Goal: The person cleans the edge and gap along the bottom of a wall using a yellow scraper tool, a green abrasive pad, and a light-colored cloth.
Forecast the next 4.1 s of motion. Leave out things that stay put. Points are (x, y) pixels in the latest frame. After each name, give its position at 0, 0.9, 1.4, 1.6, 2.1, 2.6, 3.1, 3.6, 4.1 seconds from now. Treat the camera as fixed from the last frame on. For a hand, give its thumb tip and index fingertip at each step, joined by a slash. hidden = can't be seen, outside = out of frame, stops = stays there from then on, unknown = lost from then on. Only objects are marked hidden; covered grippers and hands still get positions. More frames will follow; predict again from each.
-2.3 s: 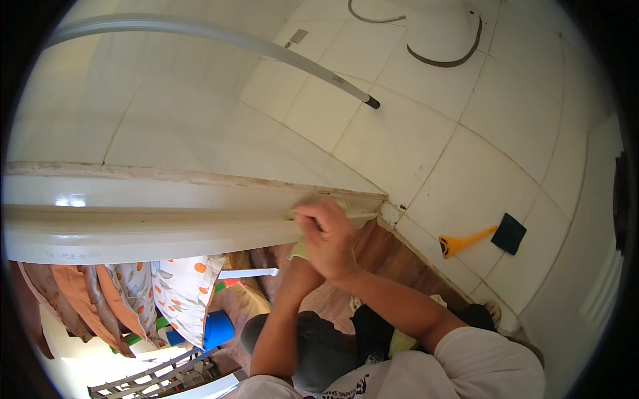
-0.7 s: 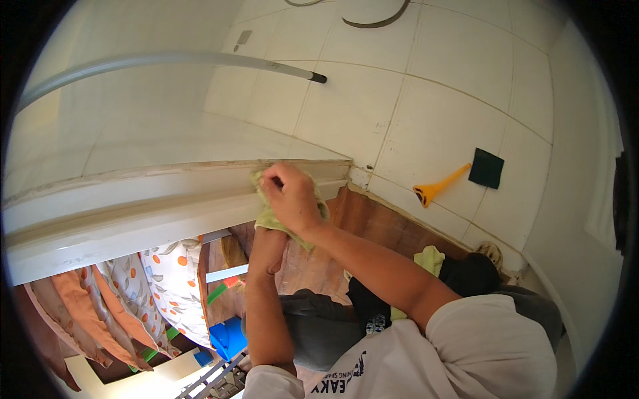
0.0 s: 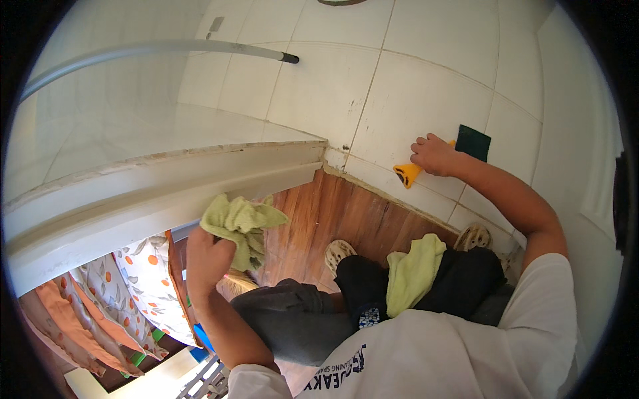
yellow plastic scraper: (417, 167) (329, 132) (330, 131) (323, 131) (322, 130) (338, 157) (302, 179) (308, 171) (306, 170)
light green cloth: (241, 225) (203, 244) (200, 246) (201, 246) (199, 244) (199, 239) stops
left hand: (229, 234)/(232, 213) (196, 248)/(180, 236) (191, 250)/(174, 240) (188, 254)/(171, 240) (185, 247)/(173, 237) (182, 241)/(176, 235) (182, 236)/(176, 228) (177, 235)/(172, 226) (176, 236)/(170, 228)
right hand: (423, 170)/(415, 160) (325, 153)/(324, 144) (326, 152)/(327, 145) (324, 153)/(321, 145) (323, 149)/(318, 143) (332, 164)/(338, 148) (310, 162)/(309, 171) (314, 157)/(313, 165) (311, 157)/(314, 164)

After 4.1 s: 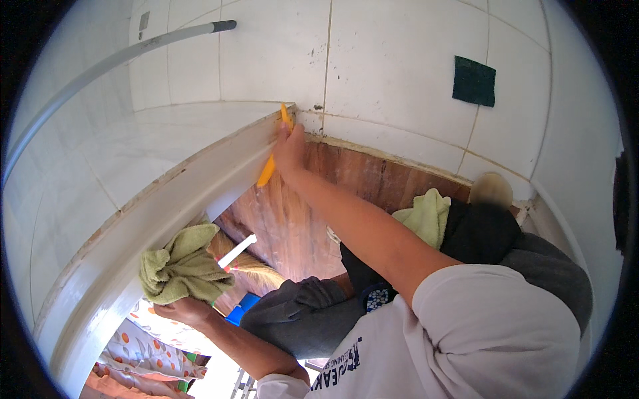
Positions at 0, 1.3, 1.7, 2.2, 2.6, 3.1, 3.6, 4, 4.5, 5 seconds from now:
yellow plastic scraper: (280, 145) (284, 155) (278, 147) (280, 147) (282, 154) (282, 154) (280, 154) (284, 146) (325, 138) (303, 101)
light green cloth: (183, 266) (181, 268) (179, 269) (180, 268) (179, 270) (179, 271) (178, 271) (180, 270) (195, 308) (277, 246)
left hand: (162, 281)/(156, 268) (159, 284)/(154, 272) (156, 286)/(153, 272) (159, 283)/(150, 271) (159, 284)/(149, 272) (158, 285)/(149, 272) (155, 287)/(149, 272) (157, 284)/(151, 270) (179, 325)/(163, 313) (280, 256)/(273, 239)
right hand: (281, 128)/(288, 133) (283, 140)/(288, 144) (284, 128)/(289, 135) (284, 129)/(288, 136) (284, 132)/(288, 139) (284, 132)/(289, 138) (282, 132)/(288, 139) (287, 125)/(292, 133) (304, 126)/(311, 132) (301, 125)/(299, 122)

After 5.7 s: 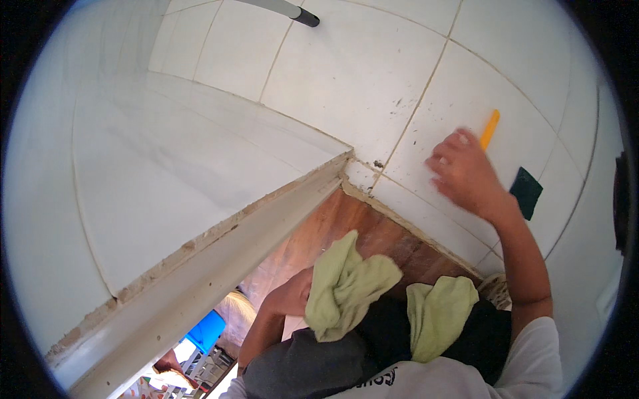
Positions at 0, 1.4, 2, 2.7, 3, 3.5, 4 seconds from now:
light green cloth: (344, 284) (343, 248) (347, 237) (351, 235) (351, 236) stops
left hand: (334, 315)/(345, 265) (337, 232)/(367, 237) (344, 229)/(366, 229) (347, 229)/(369, 231) (348, 226)/(369, 229) (348, 225)/(369, 229) (345, 228)/(365, 233)
right hand: (436, 177)/(437, 169) (346, 201)/(331, 193) (346, 194)/(337, 186) (335, 207)/(327, 196) (335, 208)/(326, 195) (343, 195)/(335, 185) (333, 206)/(325, 195)

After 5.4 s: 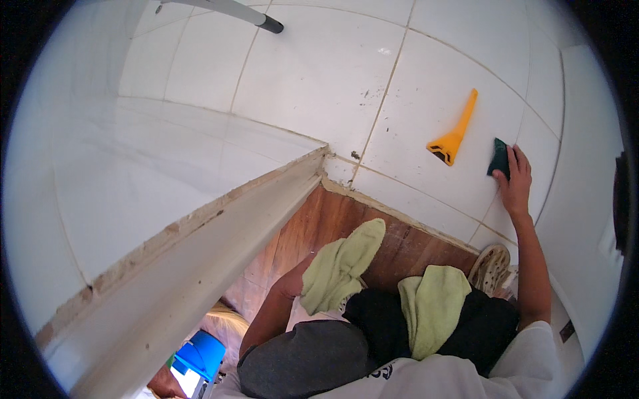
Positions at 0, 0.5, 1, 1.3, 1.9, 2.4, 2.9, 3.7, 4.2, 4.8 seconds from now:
dark green scouring pad: (500, 160) (367, 173) (332, 177) (330, 183) (296, 195) (312, 182) (294, 196) (233, 247) (304, 194) (334, 184)
light green cloth: (339, 267) (354, 239) (355, 239) (355, 239) (347, 249) (352, 245) (343, 253) (355, 229) (353, 248) (357, 229)
left hand: (333, 270)/(342, 250) (350, 246)/(343, 232) (348, 247)/(342, 234) (348, 247)/(342, 234) (349, 248)/(340, 235) (350, 248)/(342, 235) (346, 248)/(339, 233) (346, 246)/(339, 232) (352, 246)/(344, 227) (347, 247)/(339, 230)
right hand: (499, 169)/(510, 145) (378, 177)/(372, 168) (332, 193)/(331, 165) (333, 192)/(329, 170) (315, 192)/(302, 186) (322, 189)/(311, 180) (315, 193)/(302, 185) (266, 242)/(247, 226) (304, 213)/(297, 198) (237, 284)/(217, 264)

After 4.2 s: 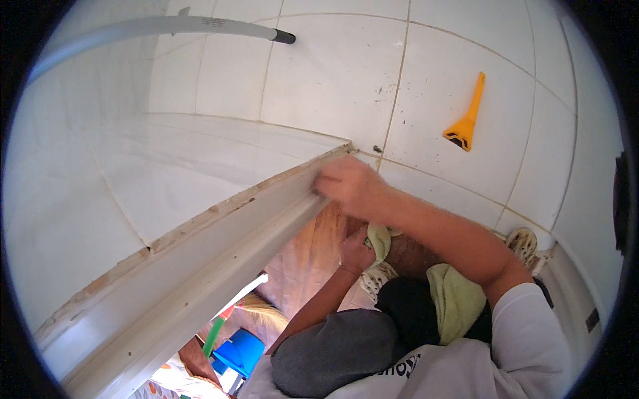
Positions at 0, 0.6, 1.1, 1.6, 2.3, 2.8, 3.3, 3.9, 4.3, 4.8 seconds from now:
dark green scouring pad: (319, 190) (349, 179) (366, 173) (332, 179) (339, 172) (339, 171) (363, 169) (323, 164) (319, 163) (331, 158)
light green cloth: (379, 240) (381, 222) (374, 229) (376, 233) (373, 240) (373, 240) (372, 235) (376, 222) (373, 221) (381, 219)
left hand: (378, 238)/(369, 221) (373, 240)/(364, 224) (370, 237)/(364, 225) (370, 237)/(364, 223) (372, 239)/(367, 227) (372, 239)/(365, 227) stops
right hand: (321, 207)/(313, 194) (258, 267)/(241, 250) (358, 166)/(361, 166) (336, 161)/(339, 164) (339, 159)/(344, 163) (338, 158)/(344, 161) (359, 157)/(364, 162) (329, 178)/(327, 172) (327, 180)/(323, 173) (329, 175)/(328, 172)

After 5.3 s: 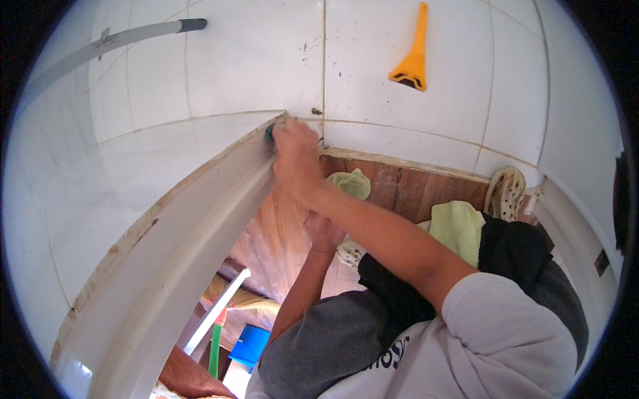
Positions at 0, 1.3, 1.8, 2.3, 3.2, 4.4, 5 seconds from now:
dark green scouring pad: (271, 134) (233, 170) (180, 218) (196, 211) (216, 190) (386, 6) (369, 47)
light green cloth: (349, 186) (345, 192) (338, 195) (339, 193) hidden (152, 225) (227, 172)
right hand: (272, 155)/(269, 149) (237, 199)/(225, 166) (214, 227)/(199, 197) (215, 227)/(193, 202) (235, 200)/(211, 189) (388, 25)/outside (376, 43)/(373, 35)

